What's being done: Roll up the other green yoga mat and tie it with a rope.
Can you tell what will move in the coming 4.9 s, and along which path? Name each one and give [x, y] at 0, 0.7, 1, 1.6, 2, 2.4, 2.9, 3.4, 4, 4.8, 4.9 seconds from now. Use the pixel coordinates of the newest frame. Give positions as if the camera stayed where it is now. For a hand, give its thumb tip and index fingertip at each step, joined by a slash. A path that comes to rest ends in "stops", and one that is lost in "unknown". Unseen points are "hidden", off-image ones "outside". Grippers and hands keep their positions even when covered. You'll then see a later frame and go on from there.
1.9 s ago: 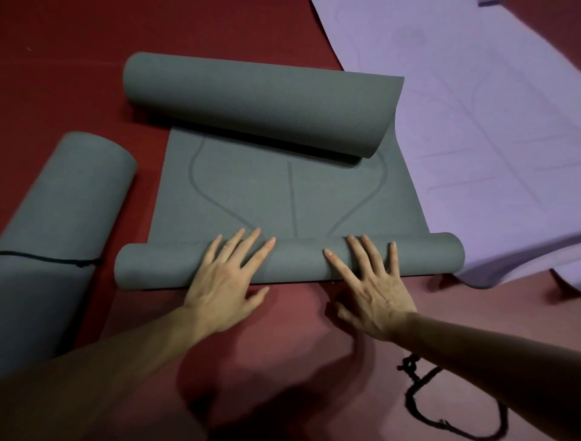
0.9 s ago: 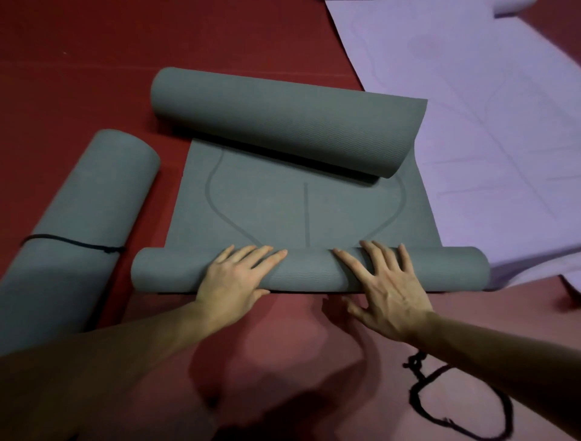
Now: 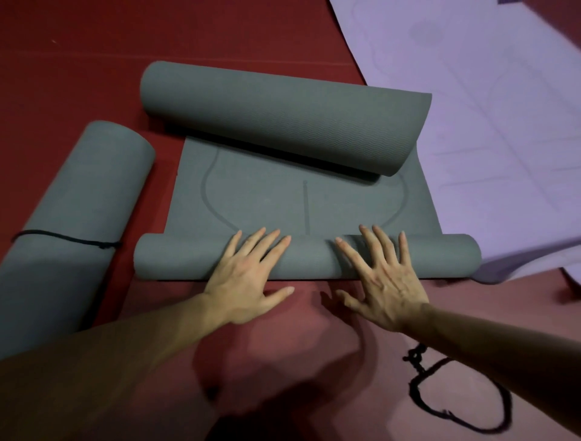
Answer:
green yoga mat: [304, 207] [304, 199] [306, 206] [308, 227] [308, 218] [308, 214] [307, 208] [304, 222] [285, 232] stops
left hand: [292, 287]/[285, 235] [276, 266]/[279, 218] [270, 278]/[278, 231] [282, 303]/[285, 251] [288, 290]/[286, 239] [286, 271]/[284, 226] [272, 272]/[289, 224] [261, 292]/[282, 242] [247, 319]/[264, 261] [267, 302]/[270, 252] [268, 302]/[269, 253]
right hand: [337, 293]/[342, 239] [337, 260]/[336, 217] [337, 271]/[336, 227] [345, 320]/[346, 264] [337, 284]/[342, 235] [337, 288]/[339, 234] [339, 271]/[338, 221] [338, 300]/[334, 240] [314, 320]/[312, 262] [312, 290]/[313, 248] [312, 288]/[313, 248]

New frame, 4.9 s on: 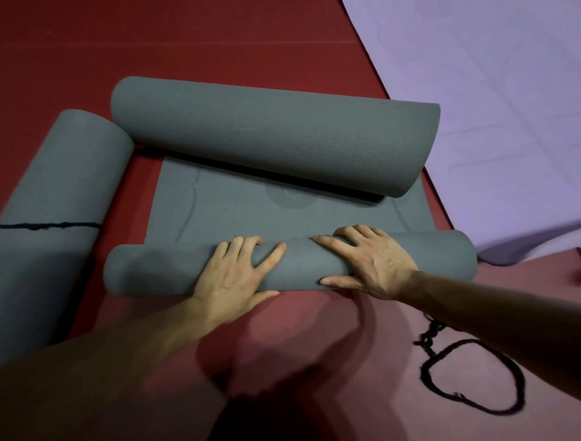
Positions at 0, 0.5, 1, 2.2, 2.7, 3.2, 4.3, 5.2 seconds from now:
green yoga mat: [290, 216] [289, 207] [296, 200] [303, 196] [303, 185] [302, 186] [291, 197] [293, 184]
left hand: [276, 291]/[276, 242] [281, 276]/[276, 223] [278, 269]/[280, 212] [296, 257]/[286, 206] [295, 251]/[285, 201] [279, 255]/[282, 200] [277, 283]/[276, 216] [270, 241]/[269, 189]
right hand: [320, 277]/[320, 236] [320, 283]/[326, 226] [322, 258]/[327, 208] [336, 230]/[348, 181] [331, 243]/[337, 191] [338, 250]/[339, 198] [326, 255]/[328, 207] [333, 218]/[333, 190]

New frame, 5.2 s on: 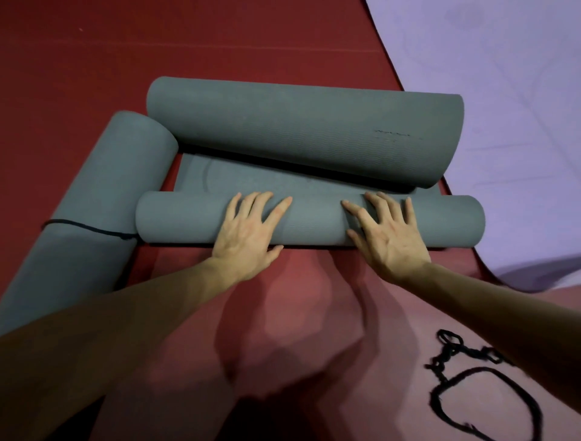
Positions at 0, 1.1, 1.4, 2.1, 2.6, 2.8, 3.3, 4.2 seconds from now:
green yoga mat: [310, 193] [321, 223] [321, 220] [319, 207] [321, 198] [322, 202] [324, 244] [323, 219]
left hand: [283, 249]/[285, 196] [280, 295]/[290, 233] [290, 292]/[294, 229] [299, 257]/[298, 204] [294, 248]/[298, 187] [292, 255]/[298, 197] [293, 302]/[298, 234] [308, 283]/[298, 210]
right hand: [349, 230]/[350, 201] [358, 290]/[364, 237] [360, 286]/[358, 230] [351, 258]/[362, 208] [354, 245]/[368, 189] [360, 253]/[371, 197] [357, 298]/[371, 239] [359, 253]/[372, 201]

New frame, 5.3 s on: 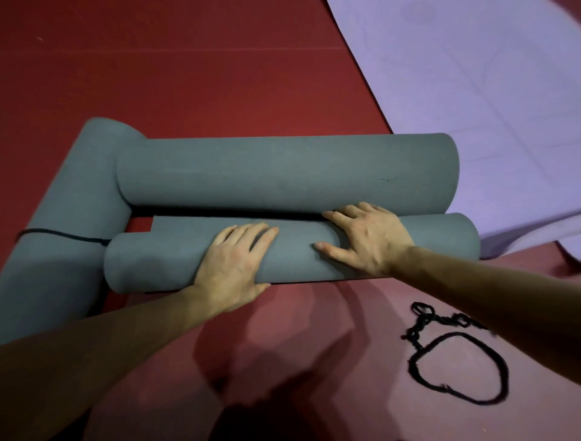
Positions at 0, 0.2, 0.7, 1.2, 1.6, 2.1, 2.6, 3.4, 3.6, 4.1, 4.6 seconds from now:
green yoga mat: [292, 229] [292, 227] [294, 215] [294, 207] [291, 199] [293, 229] [293, 223] [293, 213] [294, 225] [292, 238] [292, 223]
left hand: [269, 288]/[270, 230] [269, 283]/[269, 222] [288, 258]/[277, 202] [287, 251]/[280, 187] [280, 249]/[279, 181] [274, 282]/[276, 218] [282, 275]/[285, 198] [284, 256]/[290, 194] [278, 274]/[286, 212] [290, 285]/[291, 208] [294, 266]/[282, 196]
right hand: [317, 244]/[327, 215] [317, 235]/[323, 199] [321, 245]/[324, 197] [323, 227]/[331, 183] [318, 244]/[328, 193] [313, 267]/[316, 213] [315, 265]/[321, 208] [318, 252]/[330, 200] [312, 269]/[321, 213] [313, 280]/[318, 219] [314, 254]/[318, 199]

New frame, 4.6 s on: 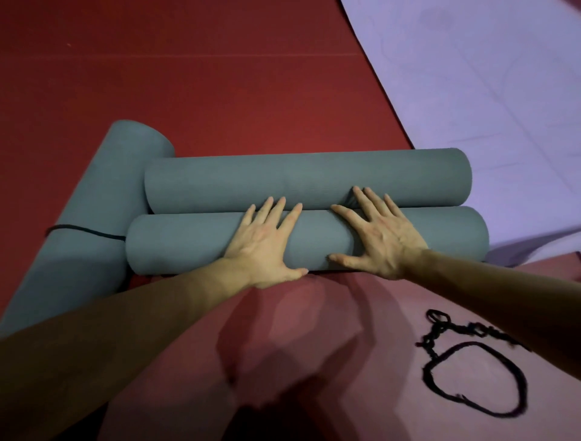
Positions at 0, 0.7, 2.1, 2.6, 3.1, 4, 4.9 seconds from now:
green yoga mat: [309, 225] [308, 208] [309, 224] [309, 216] [309, 216] [308, 227] [307, 208]
left hand: [309, 268]/[299, 199] [296, 252]/[298, 182] [309, 255]/[296, 202] [309, 250]/[300, 195] [292, 258]/[296, 195] [296, 255]/[301, 216] [292, 242]/[308, 183]
right hand: [330, 257]/[334, 203] [332, 254]/[337, 195] [331, 250]/[332, 200] [332, 248]/[336, 193] [338, 260]/[337, 205] [323, 251]/[325, 203] [334, 248]/[325, 189]

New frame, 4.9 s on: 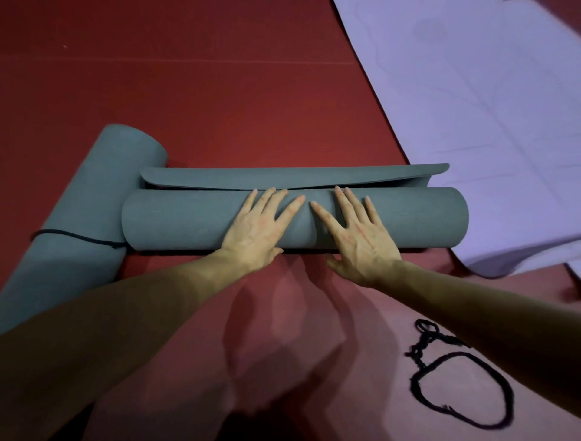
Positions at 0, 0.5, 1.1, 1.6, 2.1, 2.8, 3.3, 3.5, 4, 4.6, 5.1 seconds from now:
green yoga mat: [298, 216] [296, 243] [294, 207] [274, 202] [278, 208] [280, 208] [280, 208] [279, 207] [279, 206] [276, 203] [274, 202]
black knotted rope: [427, 336] [427, 336] [427, 336] [410, 329] [411, 298] [385, 227] [380, 212] [386, 210] [402, 199] [427, 224] [455, 222]
left hand: [282, 249]/[299, 191] [279, 273]/[294, 214] [300, 251]/[307, 190] [322, 247]/[336, 194] [355, 250]/[364, 194] [367, 222]/[366, 236] [362, 213]/[361, 224] [362, 211]/[363, 218] [362, 208]/[359, 217] [382, 202]/[363, 210] [432, 215]/[429, 204]
right hand: [324, 256]/[315, 197] [315, 273]/[309, 221] [346, 262]/[340, 237] [425, 368]/[393, 330] [416, 272]/[416, 267] [392, 207]/[391, 205] [389, 220]/[389, 223] [396, 223]/[385, 218] [417, 198]/[413, 198] [452, 216]/[459, 222] [460, 217]/[455, 218]

